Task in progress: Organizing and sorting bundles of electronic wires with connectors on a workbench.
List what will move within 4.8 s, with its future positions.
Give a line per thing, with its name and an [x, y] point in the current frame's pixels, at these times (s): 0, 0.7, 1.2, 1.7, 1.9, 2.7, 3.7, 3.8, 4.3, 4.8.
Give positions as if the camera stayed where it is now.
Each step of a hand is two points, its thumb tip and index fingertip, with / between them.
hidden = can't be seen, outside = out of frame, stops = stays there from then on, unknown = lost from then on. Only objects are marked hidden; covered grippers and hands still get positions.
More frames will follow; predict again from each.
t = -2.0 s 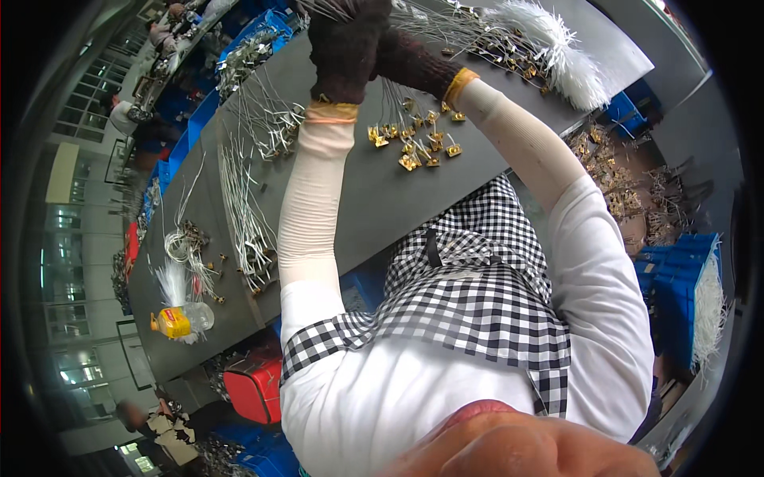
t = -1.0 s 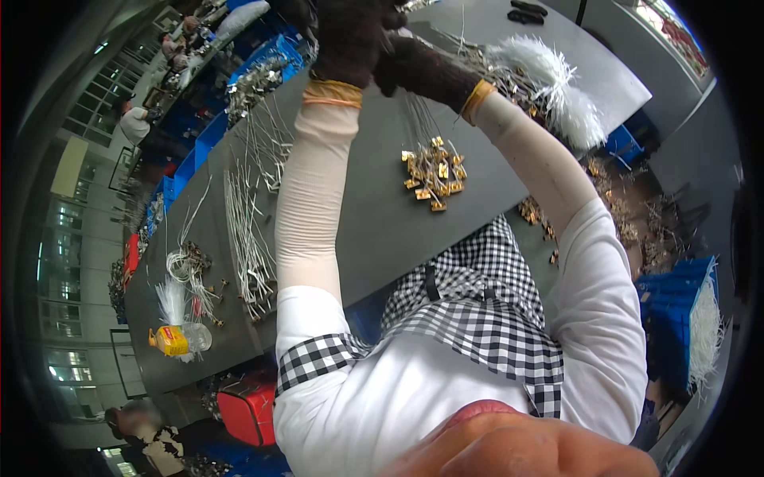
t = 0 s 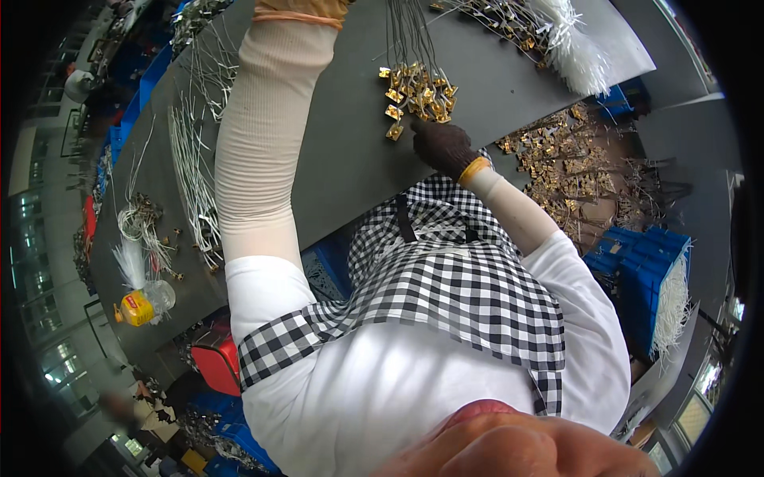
bundle of wires with brass connectors: [417, 78] [405, 75] [404, 71] [406, 73] [401, 72] [400, 75] [397, 69] [399, 68] [402, 67] [407, 67]
right hand: [420, 141]/[416, 124] [398, 112]/[401, 107] [393, 105]/[396, 101] [394, 123]/[390, 110] [429, 139]/[424, 125] [416, 135]/[400, 111] [447, 128]/[440, 115] [443, 135]/[435, 122] [411, 159]/[407, 152] [430, 123]/[425, 111]

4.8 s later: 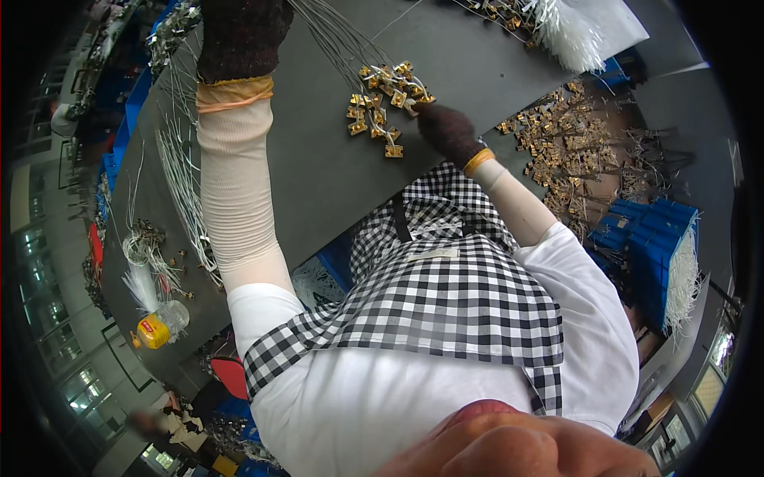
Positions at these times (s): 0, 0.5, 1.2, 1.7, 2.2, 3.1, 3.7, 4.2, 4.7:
bundle of wires with brass connectors: [376, 79] [378, 77] [381, 69] [374, 81] [373, 80] [374, 88] [366, 90] stops
right hand: [417, 119]/[410, 106] [434, 96]/[426, 87] [414, 97]/[417, 81] [413, 101]/[415, 96] [429, 86]/[426, 83] [409, 89]/[409, 87] [398, 84]/[395, 81] [382, 67]/[377, 65] [366, 64]/[368, 66]

